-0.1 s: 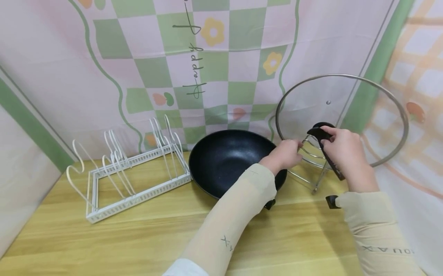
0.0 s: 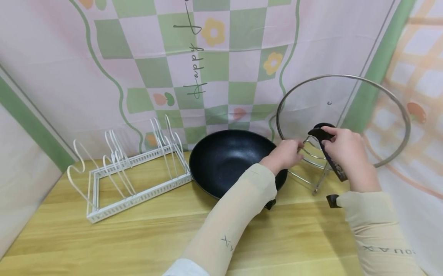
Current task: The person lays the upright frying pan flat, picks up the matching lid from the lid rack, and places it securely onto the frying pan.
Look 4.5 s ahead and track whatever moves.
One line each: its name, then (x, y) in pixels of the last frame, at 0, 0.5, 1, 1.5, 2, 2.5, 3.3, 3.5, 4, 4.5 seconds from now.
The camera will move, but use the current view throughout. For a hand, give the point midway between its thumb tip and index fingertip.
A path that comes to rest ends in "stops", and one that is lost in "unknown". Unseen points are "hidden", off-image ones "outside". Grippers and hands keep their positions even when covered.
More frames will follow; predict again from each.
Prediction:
glass pan lid with black handle: (343, 123) (345, 126) (347, 129) (349, 131) (351, 132) (351, 135) (352, 138) (352, 139) (355, 143) (357, 146)
chrome wire lid rack: (310, 163) (311, 166) (311, 170) (312, 172) (313, 176) (314, 178) (315, 182) (316, 183) (316, 187) (317, 189)
left hand: (312, 150) (315, 152) (315, 153) (316, 155) (317, 157) (317, 160) (316, 164) (316, 165) (317, 168) (318, 171)
right hand: (333, 133) (334, 136) (334, 139) (335, 140) (336, 142) (337, 146) (337, 149) (339, 151) (340, 153) (342, 156)

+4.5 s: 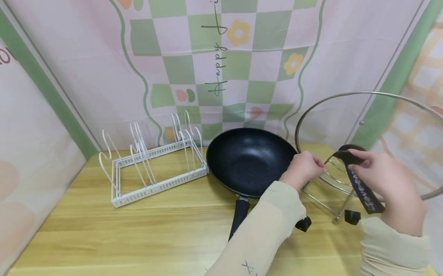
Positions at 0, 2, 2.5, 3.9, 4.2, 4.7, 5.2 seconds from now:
glass pan lid with black handle: (376, 147) (380, 152) (381, 153) (381, 140) (383, 137) (386, 129) (388, 122)
right hand: (359, 157) (360, 161) (355, 161) (356, 149) (357, 147) (364, 140) (367, 136)

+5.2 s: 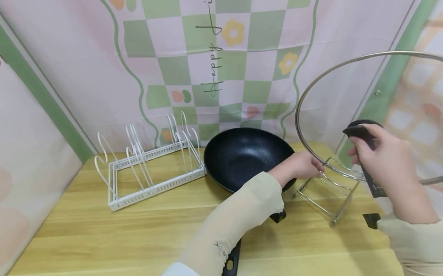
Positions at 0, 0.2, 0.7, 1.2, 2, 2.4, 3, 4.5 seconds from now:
glass pan lid with black handle: (381, 120) (381, 116) (385, 109) (383, 103) (373, 98) (366, 97) (357, 96) (346, 96)
left hand: (333, 174) (332, 174) (327, 166) (313, 148) (294, 133) (291, 135) (285, 130) (273, 127)
right hand: (361, 133) (362, 131) (366, 125) (363, 121) (353, 118) (346, 119) (337, 119) (326, 118)

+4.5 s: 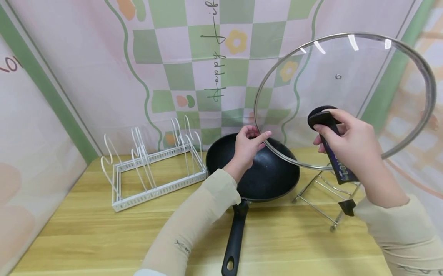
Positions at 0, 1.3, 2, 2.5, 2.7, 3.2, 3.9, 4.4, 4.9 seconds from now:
glass pan lid with black handle: (343, 103) (314, 109) (297, 114) (289, 116) (287, 118) (280, 120) (273, 121) (268, 121) (267, 127)
left hand: (274, 131) (261, 137) (251, 141) (246, 143) (245, 144) (243, 147) (240, 149) (238, 150) (236, 154)
right hand: (324, 123) (308, 120) (294, 120) (289, 119) (288, 118) (288, 120) (285, 116) (279, 115) (277, 118)

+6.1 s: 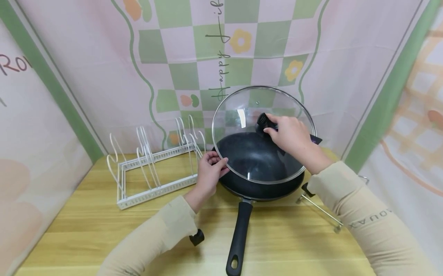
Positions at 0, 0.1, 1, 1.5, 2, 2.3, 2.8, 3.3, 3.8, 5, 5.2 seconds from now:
glass pan lid with black handle: (264, 134) (264, 134) (262, 138) (260, 140) (260, 143) (259, 146) (257, 148) (257, 149) (257, 151) (256, 157) (256, 157)
left hand: (233, 156) (233, 156) (232, 159) (230, 159) (230, 162) (229, 162) (228, 163) (227, 163) (226, 164) (226, 168) (226, 169)
right hand: (274, 121) (274, 120) (271, 122) (269, 123) (269, 126) (269, 127) (267, 129) (267, 130) (266, 131) (264, 137) (264, 137)

